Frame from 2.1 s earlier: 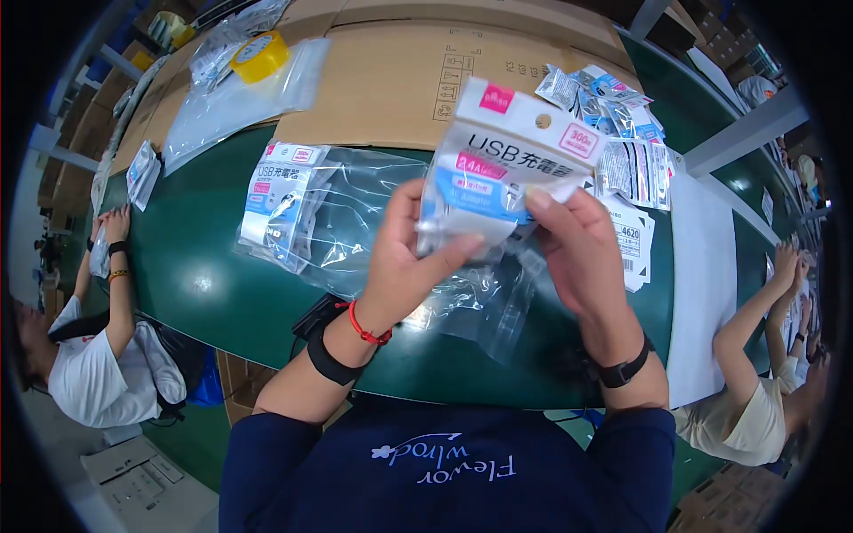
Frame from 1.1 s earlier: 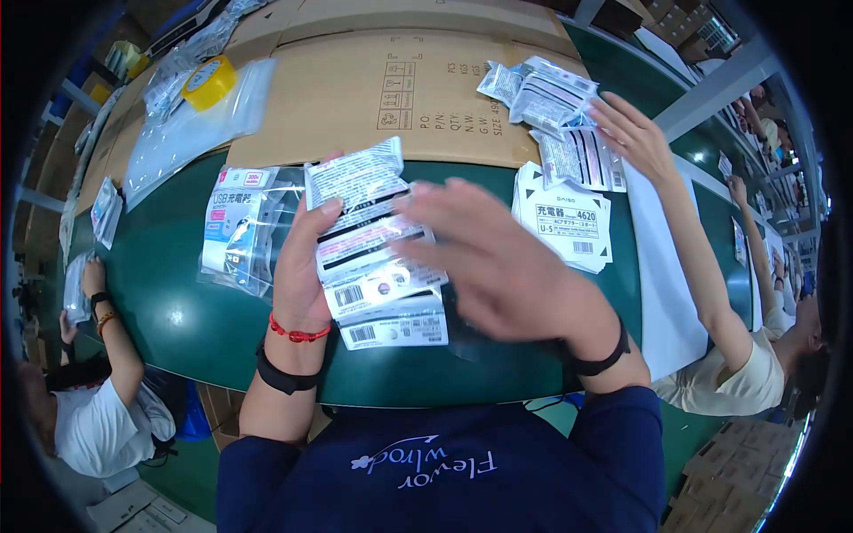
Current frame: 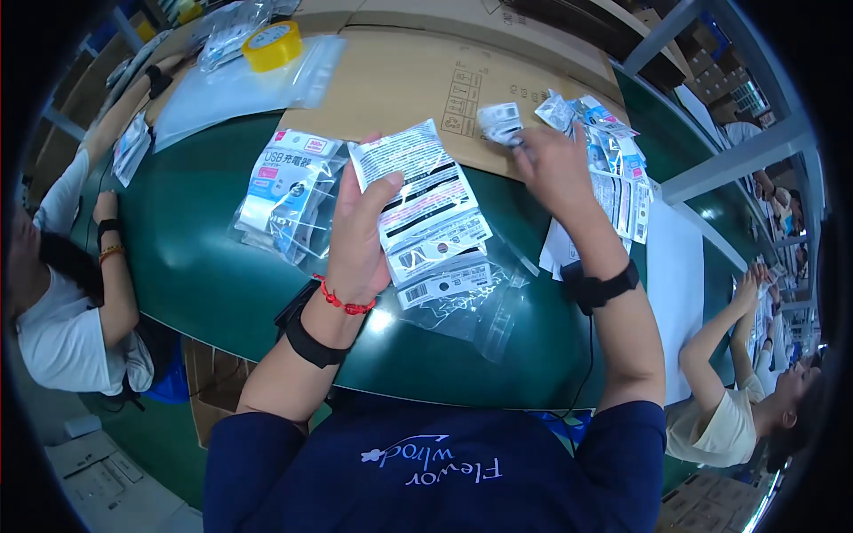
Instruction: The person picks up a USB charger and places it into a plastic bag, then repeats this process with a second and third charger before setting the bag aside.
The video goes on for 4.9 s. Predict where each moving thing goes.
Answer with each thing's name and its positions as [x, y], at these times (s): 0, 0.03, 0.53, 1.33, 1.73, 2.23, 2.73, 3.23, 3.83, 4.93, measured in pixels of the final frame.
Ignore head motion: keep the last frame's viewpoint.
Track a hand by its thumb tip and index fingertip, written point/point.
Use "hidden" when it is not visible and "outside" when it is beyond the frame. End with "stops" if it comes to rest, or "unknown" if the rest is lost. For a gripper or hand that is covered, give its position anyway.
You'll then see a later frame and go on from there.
stack of USB charger packs: [421, 213] [417, 212] [398, 190] [486, 271] [513, 349] [550, 313] [517, 316] [476, 283] [419, 252] [370, 227]
USB charger pack: [501, 124] [509, 117] [460, 232] hidden hidden hidden hidden hidden hidden hidden
clear plastic bag with chargers: [333, 227] [333, 227] [333, 227] [333, 227] [380, 220] [388, 234] [394, 228] [380, 239] [365, 240] [376, 260]
left hand: [394, 174]/[385, 138] [393, 174]/[384, 139] [395, 180]/[391, 132] [394, 191]/[384, 125] [446, 266]/[441, 229] [467, 293]/[459, 282] [486, 307]/[486, 301] [465, 393]/[467, 379] [510, 337]/[523, 352] [495, 382]/[497, 361]
right hand: [517, 151]/[524, 128] [518, 147]/[525, 124] [511, 233]/[496, 192] [510, 285]/[494, 242] [544, 351]/[523, 311] [564, 300]/[551, 273] [511, 297]/[489, 276] [490, 274]/[466, 248] [442, 242]/[426, 228] [422, 265]/[412, 255]

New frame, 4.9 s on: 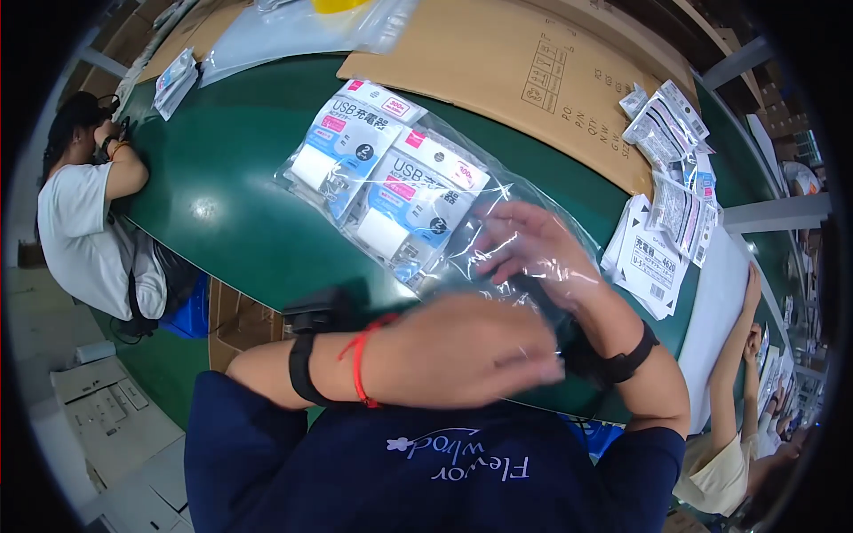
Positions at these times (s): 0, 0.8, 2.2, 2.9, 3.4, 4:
bunch of USB charger packs: hidden hidden [567, 333] [478, 241] [467, 215] [548, 210]
USB charger pack: hidden hidden [734, 152] [578, 140] [596, 116] [625, 258]
clear plastic bag with chargers: [440, 213] [462, 249] [571, 203] stops
left hand: [538, 377]/[543, 354] [470, 244]/[478, 177] [556, 305]/[588, 357] [469, 225]/[482, 210] [458, 198]/[466, 171] [544, 193]/[543, 174]
right hand: [482, 233]/[470, 222] [520, 256]/[503, 216] [631, 280]/[603, 218] [597, 137]/[620, 96] [579, 122]/[621, 74] [575, 240]/[623, 161]

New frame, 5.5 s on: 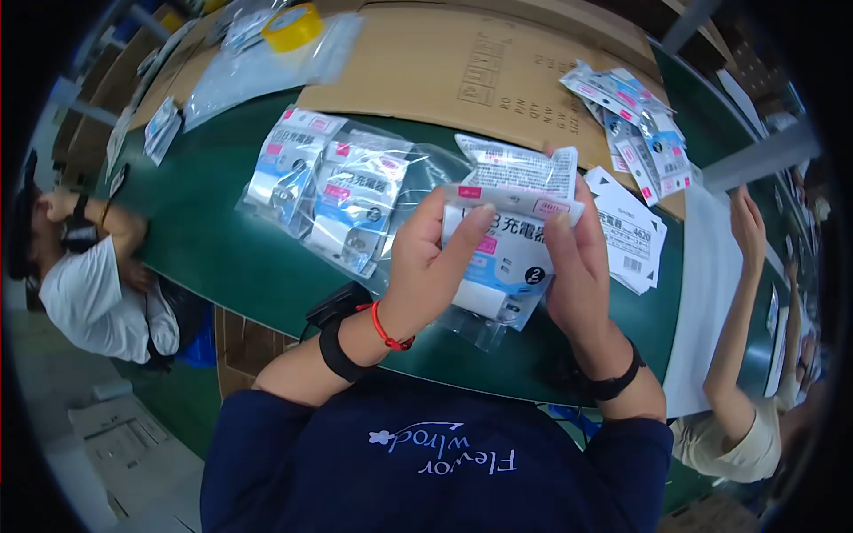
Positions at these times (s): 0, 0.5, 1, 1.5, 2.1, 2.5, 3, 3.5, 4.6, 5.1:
bunch of USB charger packs: [509, 240] [610, 218] [538, 285] [469, 256] [402, 232] [370, 209] [346, 204] [337, 178] hidden hidden
clear plastic bag with chargers: [393, 220] [402, 220] [405, 217] [369, 220] [306, 224] [303, 227] [298, 233] [356, 219] [180, 157] hidden
left hand: [488, 220]/[487, 196] [482, 261]/[475, 248] [471, 270]/[469, 258] [477, 294]/[479, 281] [474, 322]/[488, 299] [495, 340]/[508, 319] [514, 352]/[519, 337] [422, 212]/[435, 164] [251, 89]/[250, 84] [269, 64]/[278, 59]
right hand: [550, 209]/[542, 162] [636, 189]/[628, 167] [532, 252]/[518, 236] [471, 238]/[450, 222] [445, 230]/[447, 236] [409, 203]/[404, 210] [391, 206]/[390, 215] [432, 273]/[421, 267] [427, 280]/[405, 272] [421, 284]/[402, 276]

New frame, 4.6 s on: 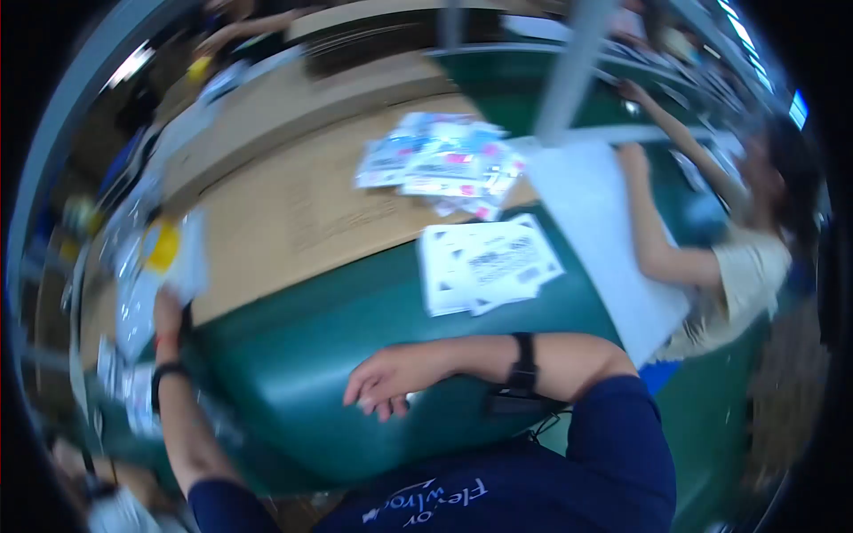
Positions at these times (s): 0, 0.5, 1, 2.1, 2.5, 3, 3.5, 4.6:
empty clear plastic bag: hidden hidden hidden [193, 251] [197, 246] [267, 278] [321, 351] [326, 353]
left hand: [175, 296]/[172, 291] [178, 266]/[183, 258] [185, 268]/[175, 260] [173, 232]/[172, 236] [151, 241]/[155, 241] [244, 280]/[253, 272] [310, 350]/[300, 321] [274, 329]/[251, 302]
right hand: [365, 405]/[350, 405] [362, 410]/[350, 409] [369, 406]/[357, 406] [364, 406]/[354, 407] [365, 404]/[353, 405] [355, 415]/[332, 402] [384, 380]/[366, 347] [422, 366]/[382, 342]

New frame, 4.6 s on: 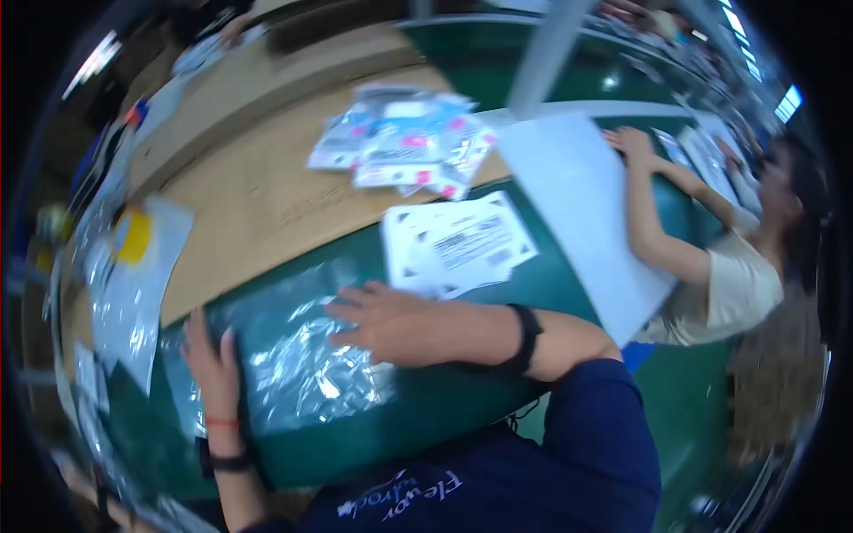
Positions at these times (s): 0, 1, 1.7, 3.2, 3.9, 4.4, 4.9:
left hand: [226, 334]/[200, 310] [213, 331]/[199, 321] stops

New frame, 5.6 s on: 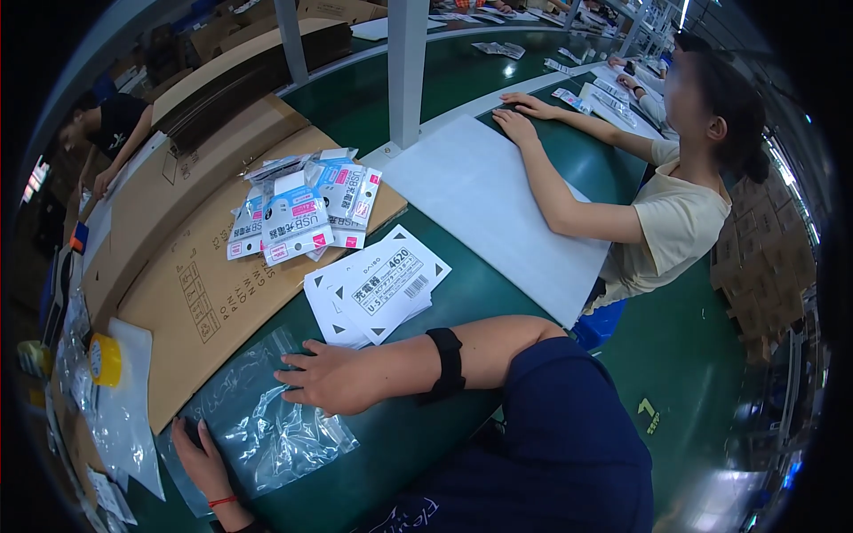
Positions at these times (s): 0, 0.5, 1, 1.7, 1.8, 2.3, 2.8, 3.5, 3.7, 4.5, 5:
pile of USB charger packs: [304, 205] [304, 205] [304, 205] [286, 212] [271, 219] [221, 263] [201, 273] stops
USB charger pack: hidden hidden hidden [287, 229] [270, 244] [227, 303] [223, 339] [212, 351] [204, 345] [236, 358] [222, 360]
USB charger pack: hidden hidden hidden hidden hidden hidden [249, 257] [249, 257] [249, 257] [249, 257] [284, 245]
left hand: [197, 426]/[181, 420] [197, 424]/[181, 418] [196, 423]/[180, 417] [232, 415]/[207, 397] [237, 416]/[211, 398] [241, 408]/[218, 393] [275, 406]/[259, 383] [214, 372]/[223, 353] [207, 373]/[215, 354] [240, 370]/[246, 357] [221, 370]/[231, 355]

